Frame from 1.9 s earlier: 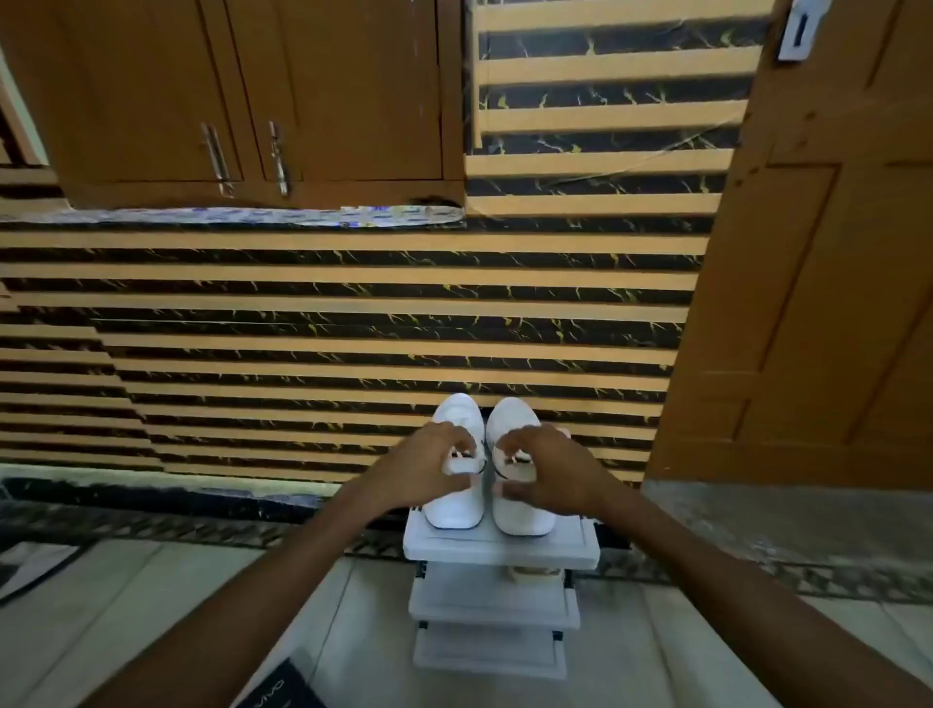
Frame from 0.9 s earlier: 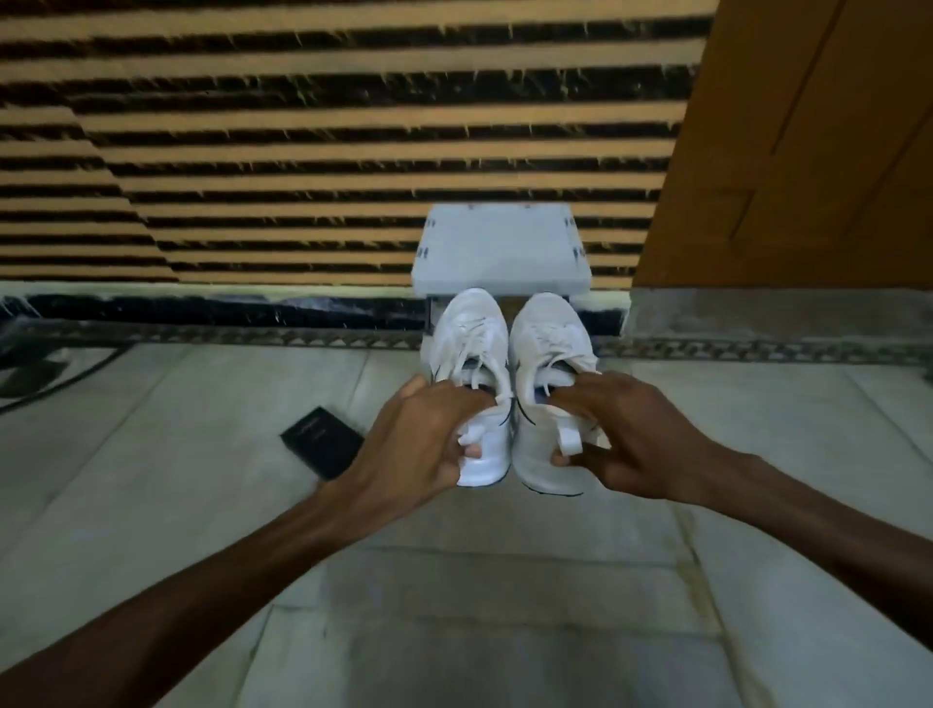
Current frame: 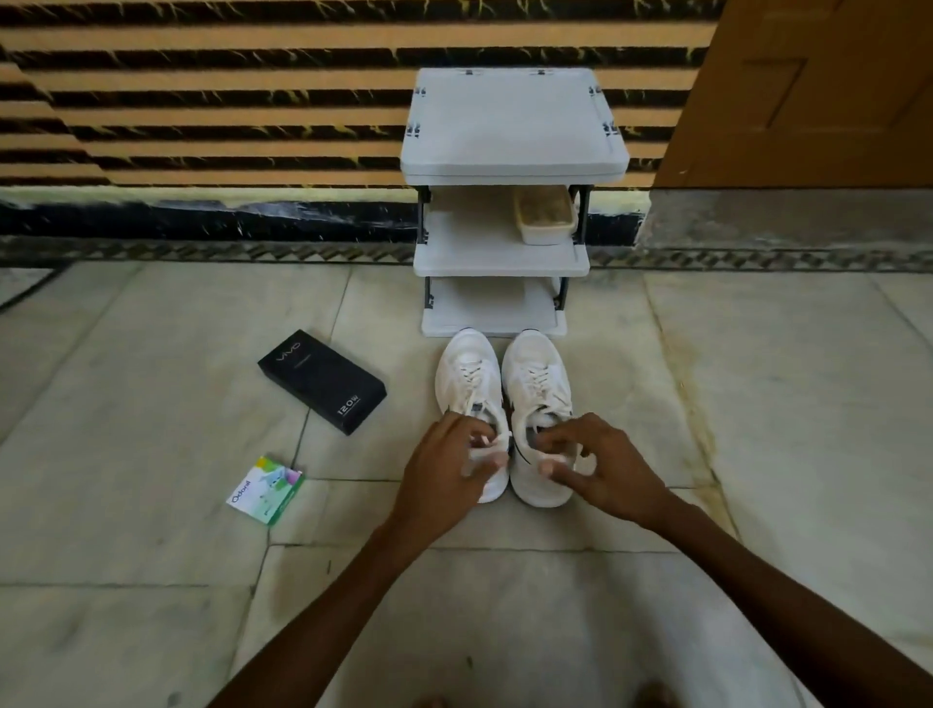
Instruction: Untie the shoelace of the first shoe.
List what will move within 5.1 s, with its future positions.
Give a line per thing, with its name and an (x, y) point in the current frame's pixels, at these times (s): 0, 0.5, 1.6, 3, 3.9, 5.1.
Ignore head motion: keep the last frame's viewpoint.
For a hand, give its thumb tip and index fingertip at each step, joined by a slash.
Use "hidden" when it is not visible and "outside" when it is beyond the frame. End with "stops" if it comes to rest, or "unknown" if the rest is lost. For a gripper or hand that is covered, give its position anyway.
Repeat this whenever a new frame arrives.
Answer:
white sneaker: (538, 416) (541, 417) (541, 416) (536, 417) (575, 405) (575, 405)
left hand: (506, 455)/(491, 437) (461, 392)/(459, 410) (471, 397)/(470, 395) (474, 423)/(459, 382) (468, 415)/(452, 388) (458, 420)/(417, 380)
right hand: (540, 464)/(536, 438) (555, 402)/(560, 398) (547, 412)/(540, 396) (506, 434)/(507, 400) (471, 429)/(497, 419) (473, 430)/(466, 416)

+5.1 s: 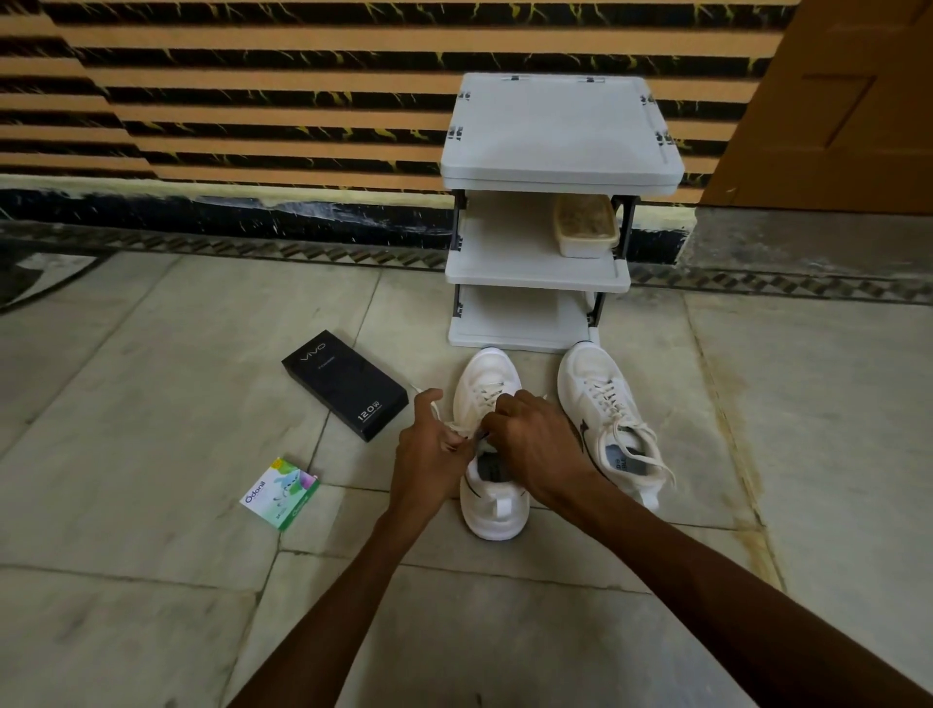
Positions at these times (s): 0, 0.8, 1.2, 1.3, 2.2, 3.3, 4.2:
left hand: (482, 437)/(442, 391) (473, 441)/(435, 401) (478, 441)/(438, 399) (484, 441)/(440, 400) (481, 445)/(451, 415) (478, 443)/(461, 428) (487, 448)/(493, 411)
right hand: (497, 448)/(491, 433) (493, 437)/(501, 448) (477, 437)/(508, 441) (475, 440)/(497, 436) (477, 460)/(489, 421) (490, 443)/(504, 432) (513, 444)/(530, 441)

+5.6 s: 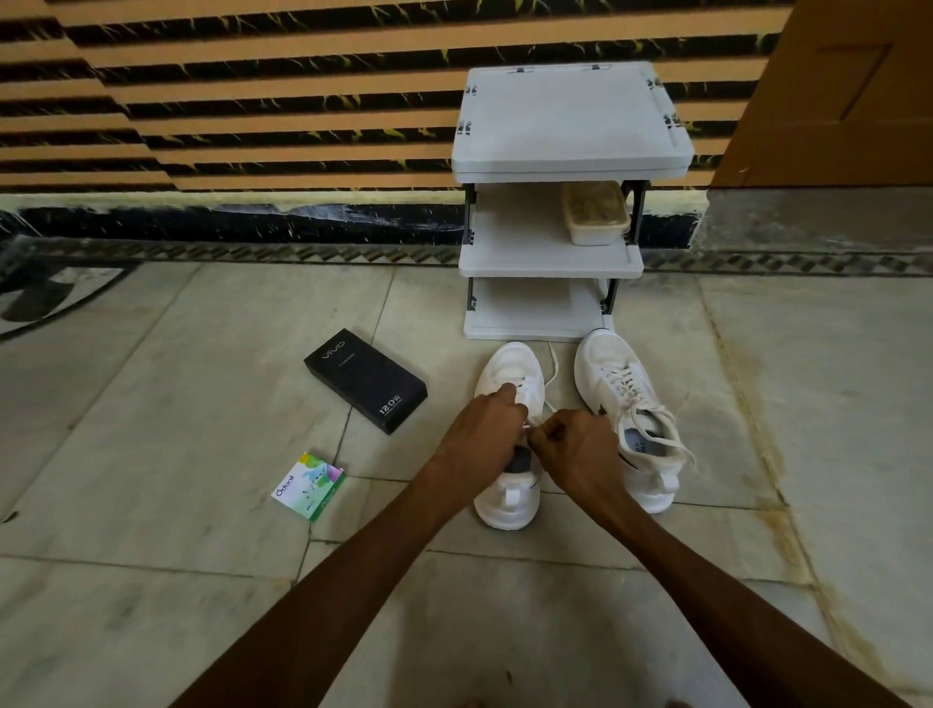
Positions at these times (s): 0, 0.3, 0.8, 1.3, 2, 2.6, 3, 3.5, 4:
left hand: (518, 440)/(518, 414) (460, 372)/(454, 359) (508, 413)/(465, 362) (490, 409)/(458, 380) (490, 412)/(460, 389) (494, 416)/(466, 385) (499, 413)/(467, 386) (496, 416)/(487, 399) (523, 410)/(521, 402)
right hand: (534, 431)/(542, 449) (536, 433)/(543, 450) (524, 421)/(538, 424) (528, 428)/(531, 407) (524, 420)/(533, 396) (540, 357)/(536, 350) (508, 423)/(503, 407) (551, 368)/(544, 368) (529, 408)/(544, 427)

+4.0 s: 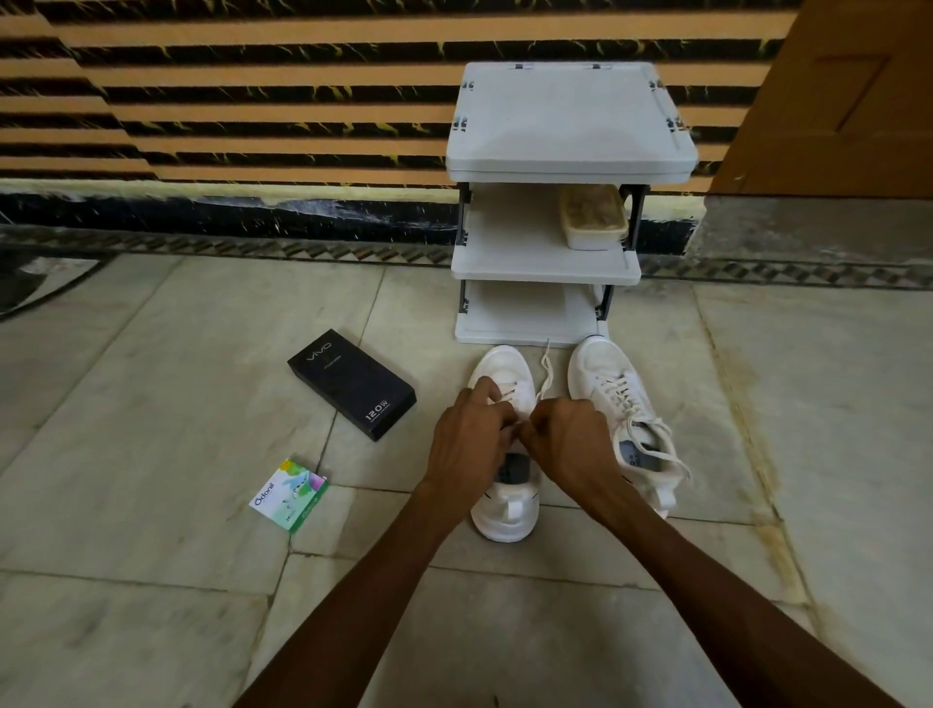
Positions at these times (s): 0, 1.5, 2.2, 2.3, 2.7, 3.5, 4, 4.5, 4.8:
left hand: (515, 420)/(512, 411) (523, 415)/(522, 405) (504, 401)/(505, 407) (503, 429)/(498, 426) (407, 296)/(421, 292) (464, 420)/(433, 383) (476, 413)/(453, 382) (475, 419)/(454, 391) (484, 415)/(464, 392)
right hand: (521, 418)/(536, 438) (530, 421)/(534, 433) (530, 422)/(534, 437) (532, 424)/(535, 437) (528, 424)/(536, 439) (543, 416)/(549, 445) (506, 438)/(490, 405) (529, 427)/(543, 404) (497, 382)/(504, 377)

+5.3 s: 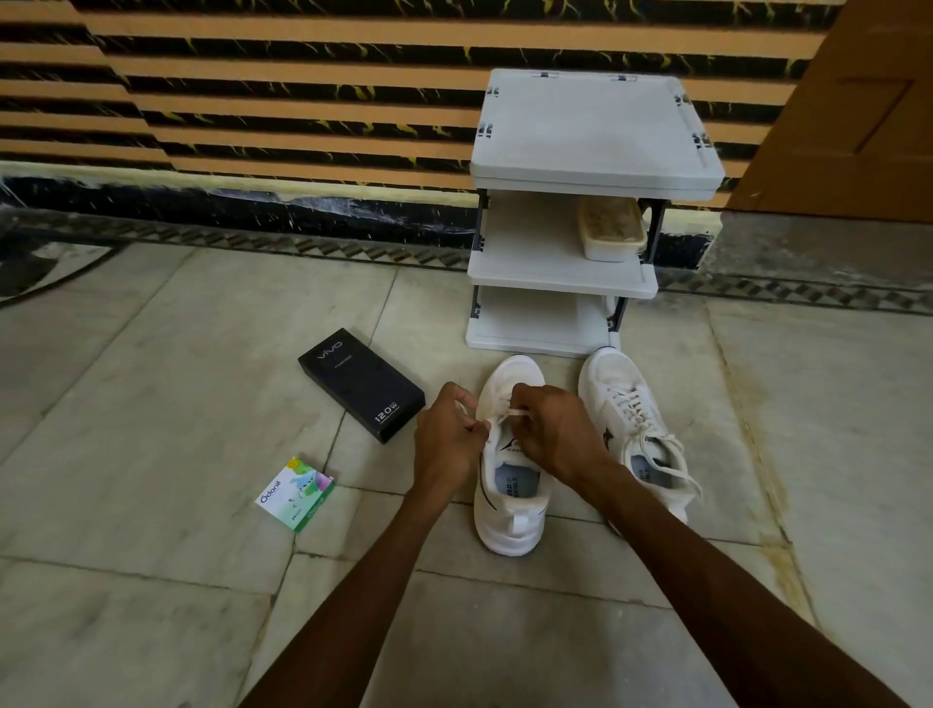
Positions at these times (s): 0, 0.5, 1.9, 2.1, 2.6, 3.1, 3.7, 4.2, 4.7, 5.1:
left hand: (488, 424)/(474, 405) (488, 427)/(475, 408) (491, 422)/(480, 411) (484, 426)/(476, 413) (515, 422)/(518, 413) (474, 401)/(486, 399) (451, 340)/(474, 341) (498, 387)/(503, 383) (492, 387)/(444, 379) (499, 418)/(476, 386)
right hand: (516, 416)/(517, 413) (513, 407)/(530, 396) (517, 423)/(523, 421) (556, 389)/(548, 386) (522, 427)/(540, 442) (546, 432)/(542, 445) (542, 433)/(540, 446) (540, 431)/(541, 445) (538, 429)/(539, 421) (531, 426)/(543, 443)

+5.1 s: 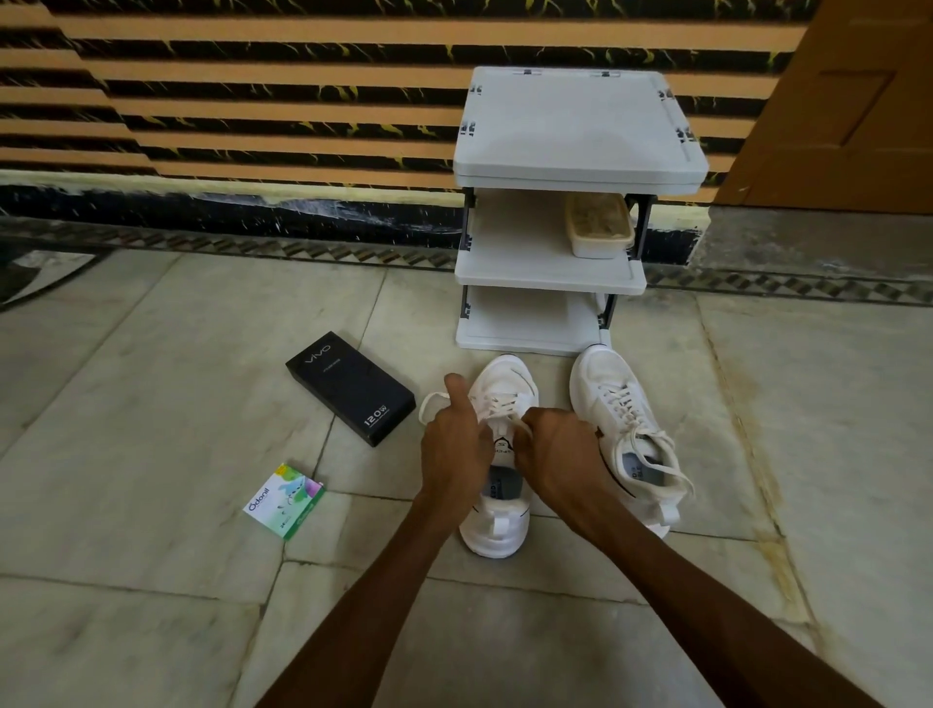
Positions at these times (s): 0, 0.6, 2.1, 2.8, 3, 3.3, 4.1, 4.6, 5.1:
left hand: (489, 419)/(465, 386) (476, 419)/(454, 400) (480, 422)/(455, 404) (506, 413)/(506, 397) (516, 411)/(514, 397) (453, 373)/(451, 378) (436, 333)/(448, 329) (482, 371)/(491, 367) (457, 381)/(428, 357)
right hand: (521, 426)/(533, 443) (508, 450)/(494, 419) (520, 362)/(513, 356) (532, 425)/(536, 442) (546, 435)/(540, 443) (545, 439)/(539, 442) (546, 436)/(540, 442) (541, 433)/(537, 442) (522, 426)/(531, 419)

